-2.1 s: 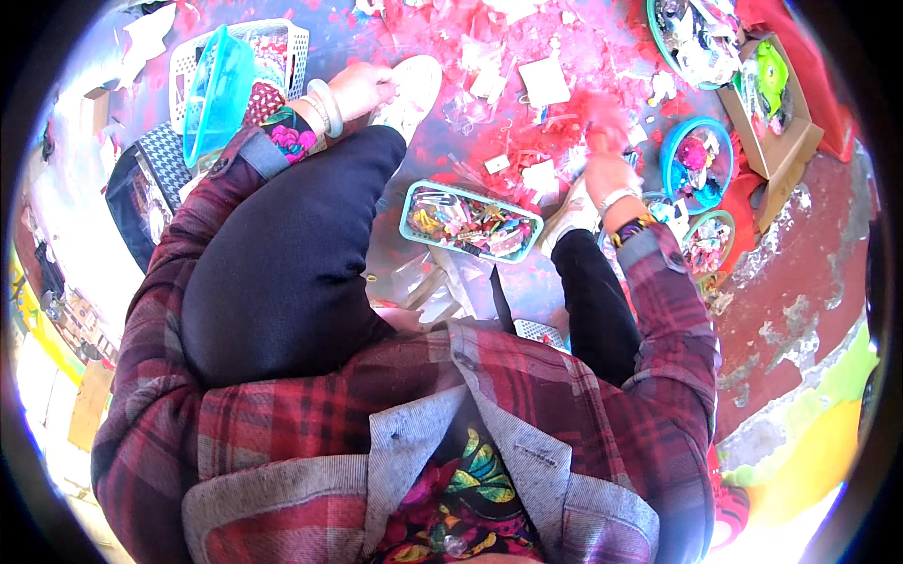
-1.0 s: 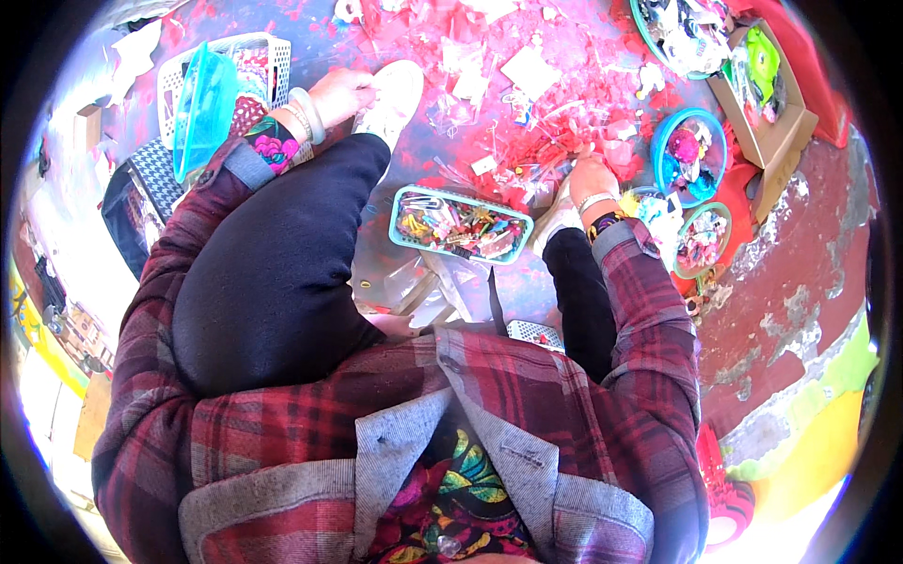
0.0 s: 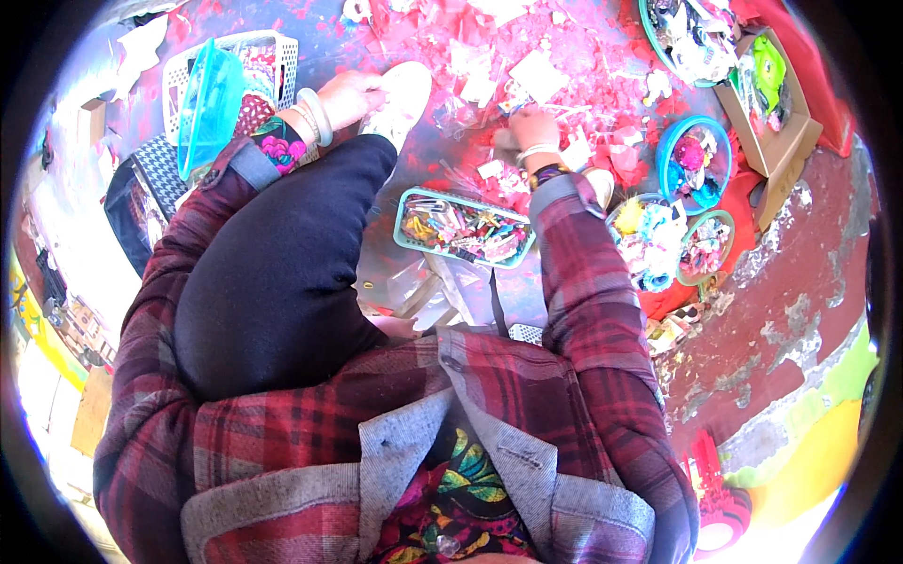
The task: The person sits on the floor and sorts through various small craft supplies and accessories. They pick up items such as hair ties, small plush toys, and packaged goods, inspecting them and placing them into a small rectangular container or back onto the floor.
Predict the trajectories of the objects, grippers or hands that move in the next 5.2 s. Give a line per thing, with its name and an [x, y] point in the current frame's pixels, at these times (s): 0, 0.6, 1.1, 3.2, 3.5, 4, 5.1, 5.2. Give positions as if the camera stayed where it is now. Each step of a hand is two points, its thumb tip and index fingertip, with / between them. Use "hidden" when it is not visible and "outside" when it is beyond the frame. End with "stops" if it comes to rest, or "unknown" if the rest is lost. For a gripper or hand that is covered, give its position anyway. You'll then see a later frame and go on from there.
lavender fabric scrunchie: hidden [382, 93] [376, 88] [381, 103] [381, 106] [380, 106] [440, 105] [436, 105]
white square card: [538, 76] [538, 76] [538, 76] [556, 67] [635, 37] stops
left hand: [385, 95]/[383, 98] [396, 83]/[407, 67] [384, 74]/[396, 61] [397, 60]/[402, 65] [397, 63]/[403, 69] [395, 65]/[402, 70] [466, 70]/[471, 70] [465, 71]/[472, 71]
right hand: [515, 115]/[521, 114] [501, 99]/[507, 95] [577, 94]/[581, 91] [565, 93]/[562, 73] [568, 86]/[564, 70] [572, 104]/[573, 90] [520, 83]/[522, 76] [500, 85]/[500, 77]

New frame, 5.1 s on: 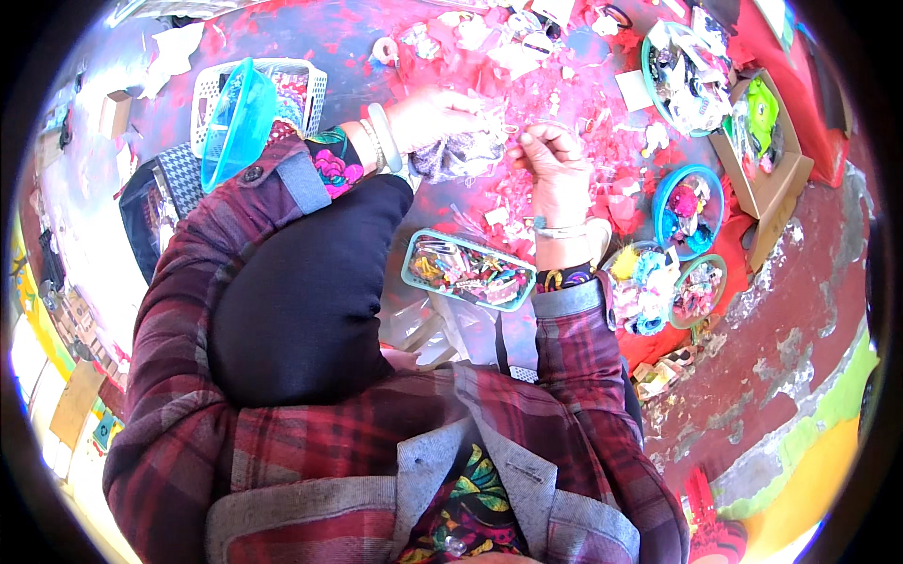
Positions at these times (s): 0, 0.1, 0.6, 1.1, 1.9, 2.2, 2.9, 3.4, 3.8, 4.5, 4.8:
lavender fabric scrunchie: [457, 154] [454, 153] [429, 161] [413, 163] [447, 166] [434, 182] [414, 180] [413, 177] stops
left hand: [483, 123]/[486, 122] [482, 123]/[488, 123] [452, 136]/[450, 138] [434, 136]/[435, 141] [476, 136]/[478, 141] [464, 156]/[464, 159] [443, 159]/[441, 162] [442, 152]/[442, 156] [439, 150]/[439, 155] stops
right hand: [530, 137]/[532, 130] [512, 138]/[513, 131] [514, 149]/[514, 141] [530, 134]/[526, 128] [498, 151]/[497, 146] [477, 167]/[477, 159] [542, 193]/[542, 189] [524, 183]/[526, 175] [540, 180]/[541, 169] [500, 156]/[509, 153] [499, 148]/[507, 147]

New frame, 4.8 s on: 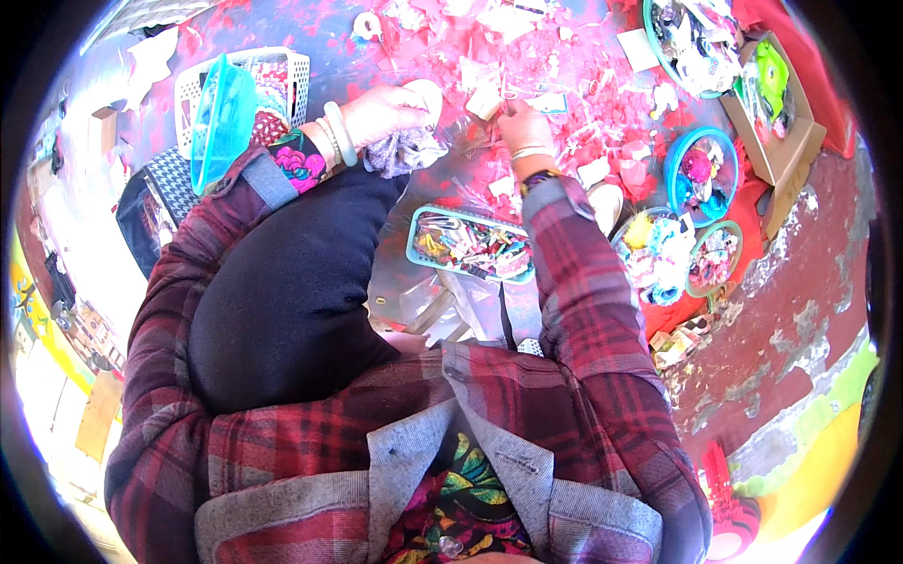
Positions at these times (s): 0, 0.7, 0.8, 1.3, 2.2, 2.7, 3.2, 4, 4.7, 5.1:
lavender fabric scrunchie: [404, 149] [422, 168] [420, 187] [418, 166] [403, 156] [403, 154] [403, 152] stops
thin metal hair clip: [505, 102] [475, 145] [487, 149] [475, 244] hidden hidden hidden hidden hidden hidden
left hand: [429, 118]/[431, 123] [456, 155]/[459, 145] [456, 169]/[472, 155] [451, 145]/[474, 133] [435, 127]/[445, 127] [433, 125]/[442, 121] stops
right hand: [498, 116]/[506, 114] [484, 152]/[468, 131] [480, 157]/[465, 141] [484, 258]/[480, 243] [602, 141]/[603, 141] [545, 156]/[551, 160] [588, 157]/[587, 156] [551, 185]/[544, 178] [525, 162]/[530, 158] [540, 164]/[543, 164]

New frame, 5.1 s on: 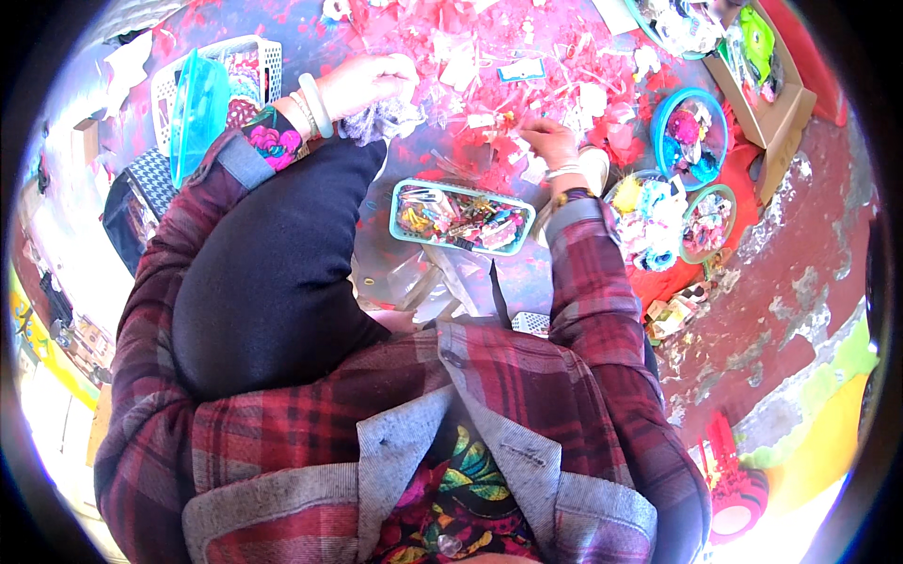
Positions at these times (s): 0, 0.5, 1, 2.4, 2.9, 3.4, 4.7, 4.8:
right hand: [520, 131]/[524, 131] [565, 134]/[562, 134] [479, 222]/[484, 219] [556, 122]/[563, 111] [574, 104]/[580, 92] [497, 107]/[495, 90] [558, 70]/[563, 57] [557, 67]/[561, 56]

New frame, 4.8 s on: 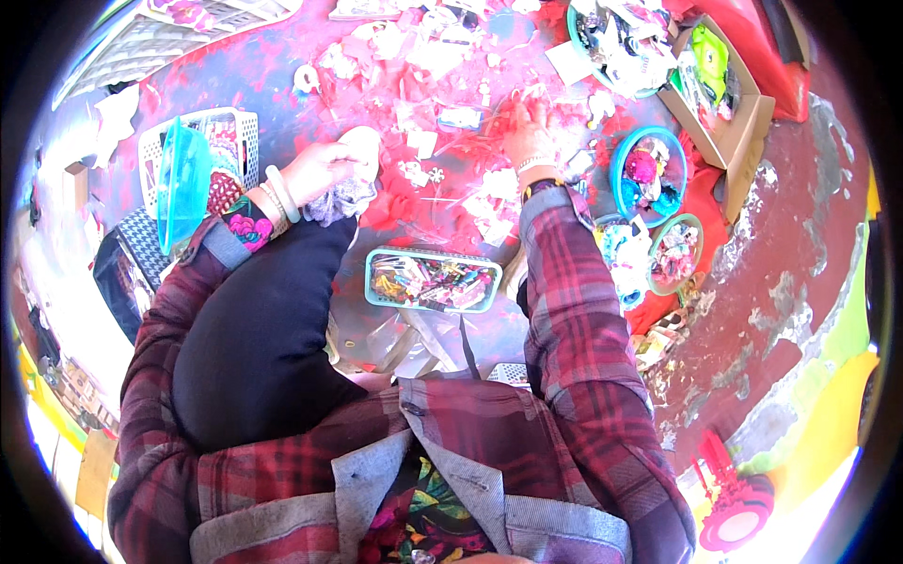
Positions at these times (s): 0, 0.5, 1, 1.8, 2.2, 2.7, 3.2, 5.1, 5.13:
lavender fabric scrunchie: [339, 200] [333, 200] [325, 196] [348, 173] [382, 143] [322, 170] [325, 173] [341, 169] [341, 169]
small clear plastic bag: [337, 62] [337, 62] [337, 62] [337, 62] [337, 62] [328, 62] [364, 112] [380, 105] [380, 105]
bunch of colorful mini hair accessories: hidden hidden hidden hidden hidden [330, 66] [365, 114] [386, 115] [386, 115]
left hand: [354, 167]/[363, 164] [347, 168]/[357, 162] [341, 159]/[350, 156] [362, 136]/[370, 136] [371, 99]/[394, 110] [324, 122]/[333, 135] [330, 127]/[337, 145] [359, 129]/[367, 127] [359, 130]/[367, 128]
right hand: [512, 124]/[516, 112] [578, 159]/[576, 143] [552, 123]/[548, 117] [486, 134]/[489, 115] [367, 156]/[388, 106] [364, 78]/[355, 50] [437, 113]/[437, 105] [398, 121]/[396, 113] [400, 120]/[398, 114]

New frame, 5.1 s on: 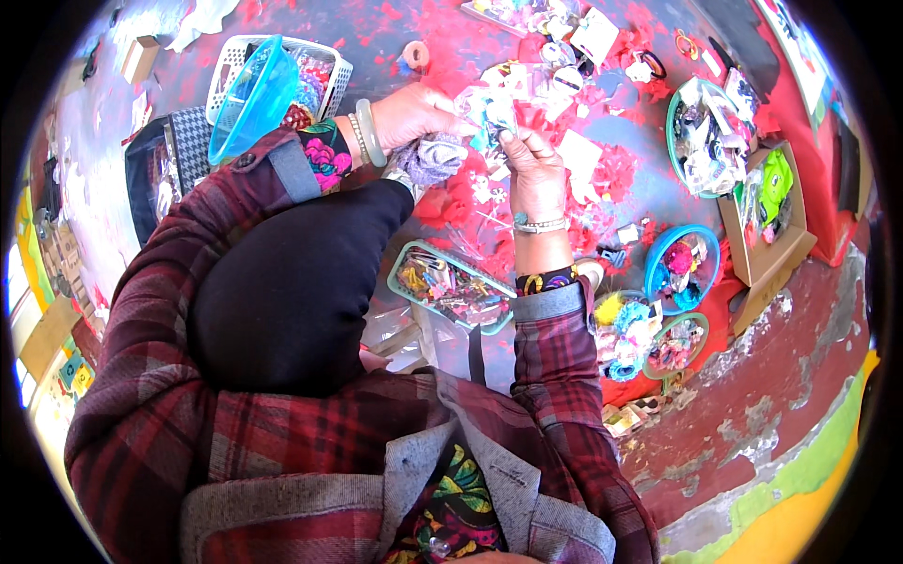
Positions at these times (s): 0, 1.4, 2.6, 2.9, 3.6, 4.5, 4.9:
lavender fabric scrunchie: [430, 158] [454, 417] [537, 492] [523, 454] [520, 494] [542, 416] [556, 414]
small clear plastic bag: [490, 116] [629, 415] [673, 419] [649, 424] [633, 443] [646, 356] [642, 355]
bunch of colorful mini hair accessories: [491, 127] [625, 421] [661, 425] [639, 429] [622, 440] [694, 408] [671, 362]
left hand: [464, 130]/[470, 131] [598, 447]/[572, 412] [655, 503]/[630, 482] [633, 455]/[606, 443] [638, 494]/[630, 495] [650, 396]/[635, 392] [643, 393]/[640, 371]
right hand: [504, 139]/[504, 132] [666, 474]/[667, 456] [683, 438]/[684, 409] [660, 472]/[678, 443] [640, 489]/[681, 416] [706, 421]/[706, 405] [678, 376]/[681, 369]

